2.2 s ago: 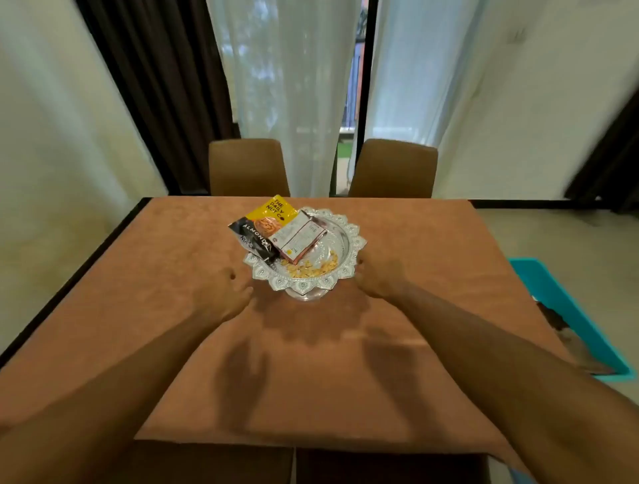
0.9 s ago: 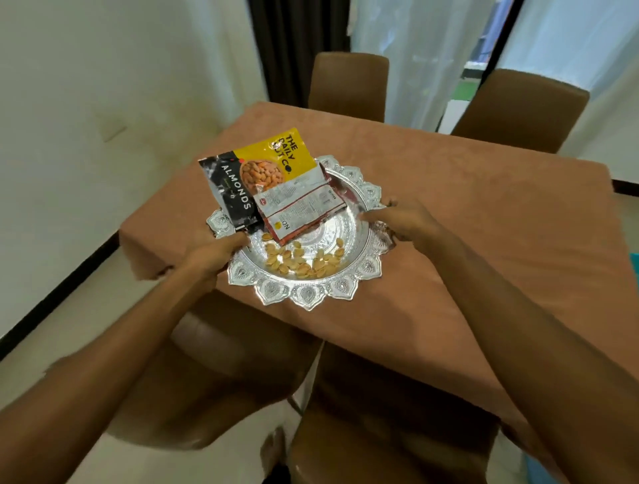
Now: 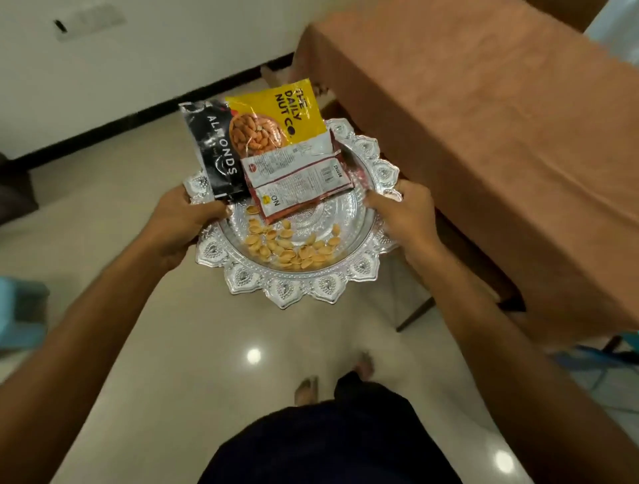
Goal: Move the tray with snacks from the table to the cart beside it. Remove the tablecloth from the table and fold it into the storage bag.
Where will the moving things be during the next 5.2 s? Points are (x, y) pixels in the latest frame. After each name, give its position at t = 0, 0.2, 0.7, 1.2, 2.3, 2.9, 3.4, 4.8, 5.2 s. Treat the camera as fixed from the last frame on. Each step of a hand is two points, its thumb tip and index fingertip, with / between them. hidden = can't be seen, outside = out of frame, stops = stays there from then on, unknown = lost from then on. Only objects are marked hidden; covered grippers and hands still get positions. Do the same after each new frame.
silver tray with snacks: (293, 212) (294, 301) (532, 483) outside outside outside outside outside outside
left hand: (224, 219)/(225, 198) (224, 312)/(223, 291) (454, 466)/(453, 438) outside outside outside outside outside outside
right hand: (361, 194)/(371, 202) (358, 289)/(372, 295) outside outside outside outside outside outside outside

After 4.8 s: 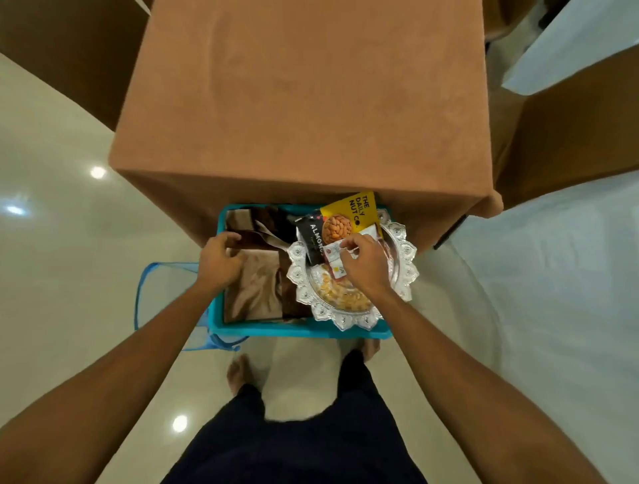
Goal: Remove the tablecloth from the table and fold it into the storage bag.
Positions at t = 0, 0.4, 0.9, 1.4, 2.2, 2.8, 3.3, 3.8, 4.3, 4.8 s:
left hand: (243, 255)/(240, 241) (152, 207)/(154, 186) (155, 168)/(156, 131) (165, 123)/(172, 110) (157, 19)/(163, 19) (214, 126)/(243, 102) (258, 72)/(282, 54) (247, 129)/(286, 123) (270, 71)/(297, 79) (335, 97)/(367, 91)
right hand: (344, 253)/(341, 249) (186, 198)/(198, 180) (156, 175)/(192, 160) (179, 108)/(204, 102) (195, 98)/(238, 107) (277, 91)/(293, 91) (302, 79)/(341, 93) (333, 50)/(350, 55) (370, 50)/(400, 80) (373, 89)/(389, 106)

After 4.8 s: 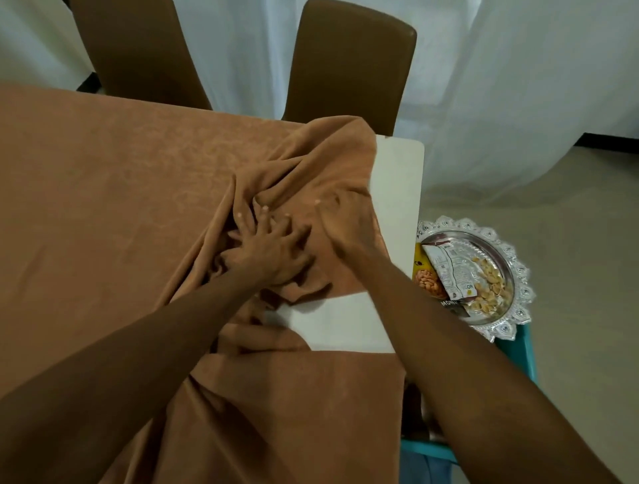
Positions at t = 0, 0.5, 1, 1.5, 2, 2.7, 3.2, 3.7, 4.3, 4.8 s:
orange-brown tablecloth: (190, 254) (190, 254) (190, 254) (190, 254) (190, 254) (190, 254) (190, 254) (190, 254) outside (17, 274)
left hand: (313, 249)/(307, 218) (209, 235)/(208, 222) (315, 454)/(245, 409) outside/(210, 472) (60, 437)/(46, 395) outside/(26, 400) (9, 468)/(12, 462) outside outside outside
right hand: (322, 207)/(331, 200) (254, 219)/(264, 209) (281, 359)/(283, 337) (240, 412)/(261, 361) (140, 302)/(190, 245) (63, 376)/(66, 398) (120, 337)/(188, 297) outside outside/(40, 311) outside/(46, 309)

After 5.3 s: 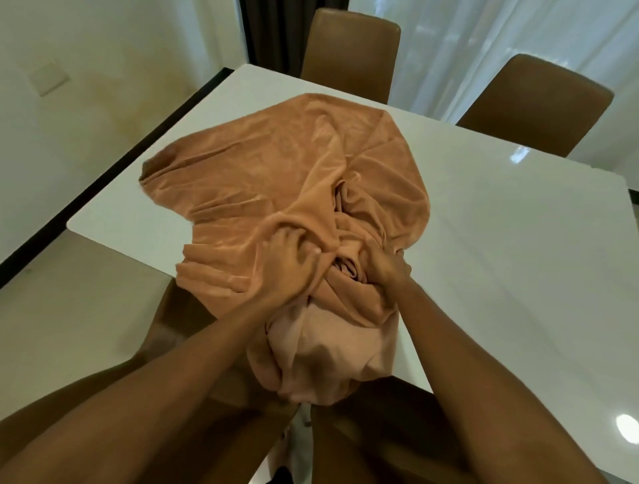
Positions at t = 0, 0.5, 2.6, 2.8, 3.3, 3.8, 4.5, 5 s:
orange-brown tablecloth: (305, 225) (293, 227) hidden hidden (305, 258) (317, 261) (291, 277) (284, 286)
left hand: (317, 248)/(304, 233) (289, 241)/(293, 234) unknown
right hand: (369, 234)/(394, 242) (311, 206)/(355, 203) unknown

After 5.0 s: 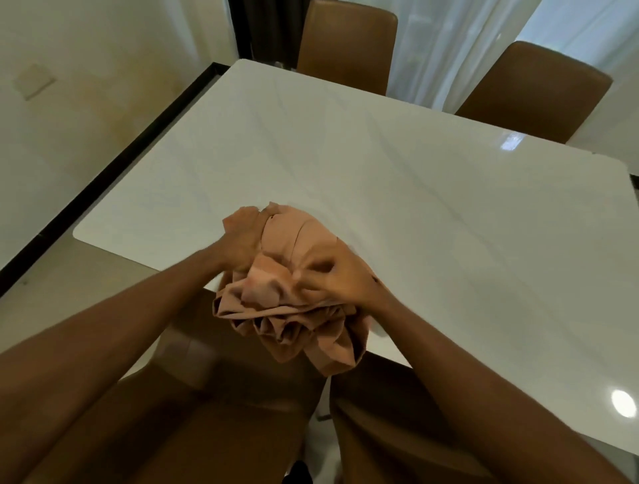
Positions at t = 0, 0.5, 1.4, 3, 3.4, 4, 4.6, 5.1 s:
orange-brown tablecloth: (295, 284) (304, 275) (355, 264) outside outside outside outside outside
blue mesh storage bag: hidden hidden hidden (635, 430) (635, 430) (625, 452) outside outside
left hand: (285, 264)/(281, 211) (284, 249)/(260, 207) (331, 280)/(350, 212) outside outside outside outside (636, 452)/(635, 446)
right hand: (293, 276)/(296, 273) (319, 257)/(318, 207) (367, 273)/(361, 207) unknown

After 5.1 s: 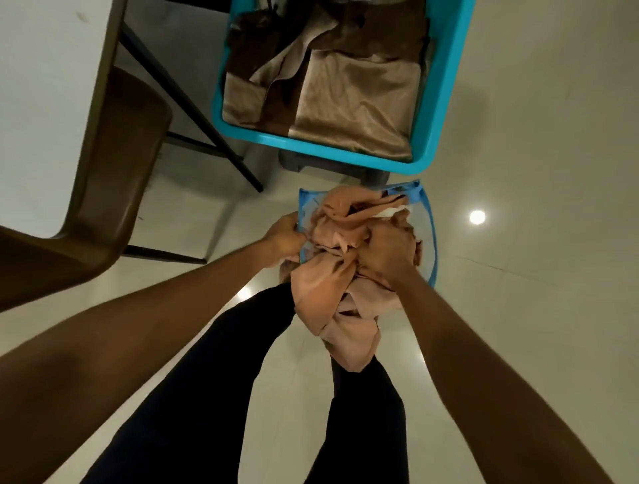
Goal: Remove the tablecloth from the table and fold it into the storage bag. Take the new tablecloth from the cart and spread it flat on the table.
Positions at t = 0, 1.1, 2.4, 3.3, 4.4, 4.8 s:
orange-brown tablecloth: (349, 269) (350, 275) (317, 258) stops
blue mesh storage bag: (367, 239) (362, 259) (335, 261) (311, 273) stops
left hand: (308, 234)/(316, 227) (302, 242)/(310, 232) (268, 267)/(267, 246) (235, 187)/(242, 175) (339, 150)/(342, 94) (337, 149)/(342, 95)
right hand: (362, 240)/(368, 234) (331, 312)/(334, 301) (396, 281)/(408, 252) (360, 230)/(361, 214) (355, 85)/(423, 70) (354, 92)/(385, 111)

